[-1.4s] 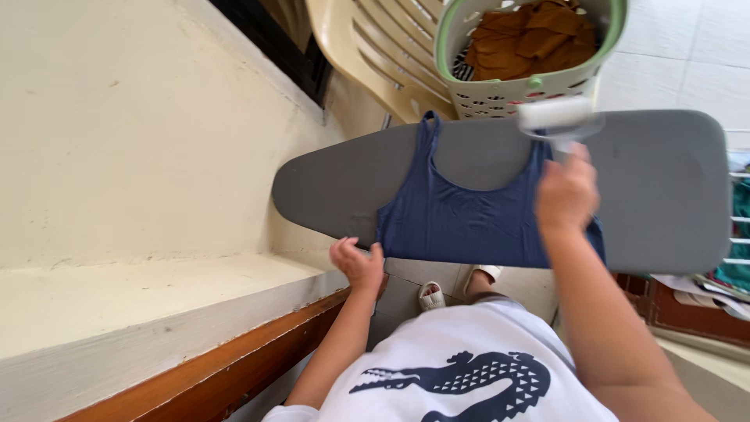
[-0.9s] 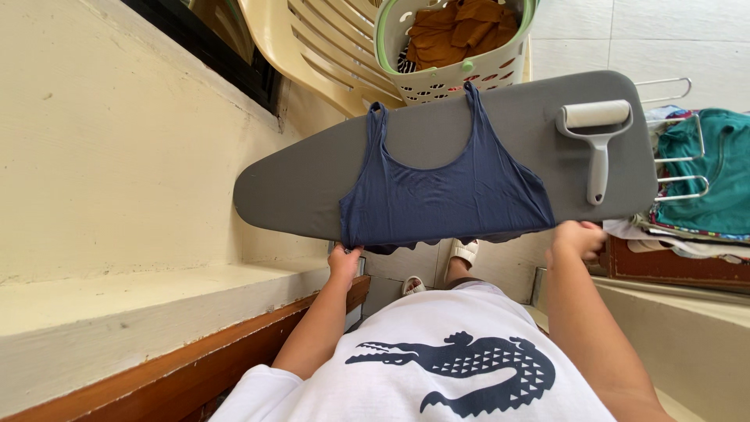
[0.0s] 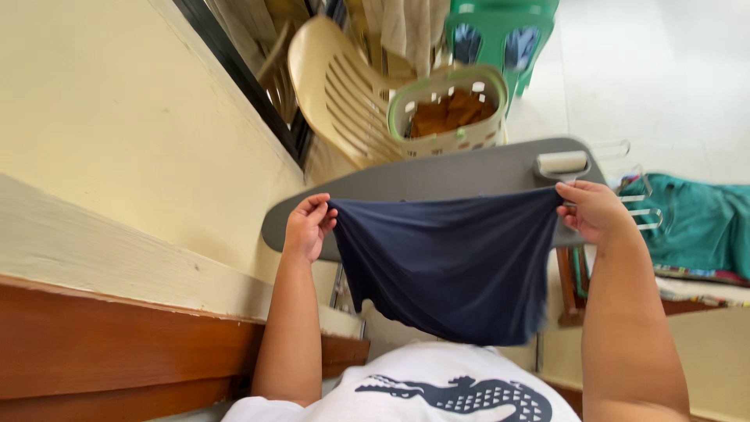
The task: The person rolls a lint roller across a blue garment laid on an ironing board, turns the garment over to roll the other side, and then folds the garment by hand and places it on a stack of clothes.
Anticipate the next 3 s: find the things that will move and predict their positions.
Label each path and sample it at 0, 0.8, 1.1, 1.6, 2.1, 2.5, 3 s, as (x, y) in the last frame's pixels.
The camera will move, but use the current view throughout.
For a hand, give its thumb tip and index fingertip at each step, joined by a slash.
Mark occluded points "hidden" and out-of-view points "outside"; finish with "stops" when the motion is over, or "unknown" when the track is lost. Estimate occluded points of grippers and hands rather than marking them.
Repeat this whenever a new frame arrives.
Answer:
navy blue tank top: (445, 260) (447, 209) (436, 208) (580, 200) (701, 236) outside (685, 311)
left hand: (323, 202)/(326, 196) (341, 235)/(344, 233) (425, 197)/(430, 188) (606, 145)/(628, 125) (726, 203)/(747, 191) (747, 206)/outside (616, 354)/(592, 329)
right hand: (559, 186)/(561, 190) (547, 232)/(546, 235) (452, 196)/(457, 201) (627, 131)/(631, 148) outside outside outside

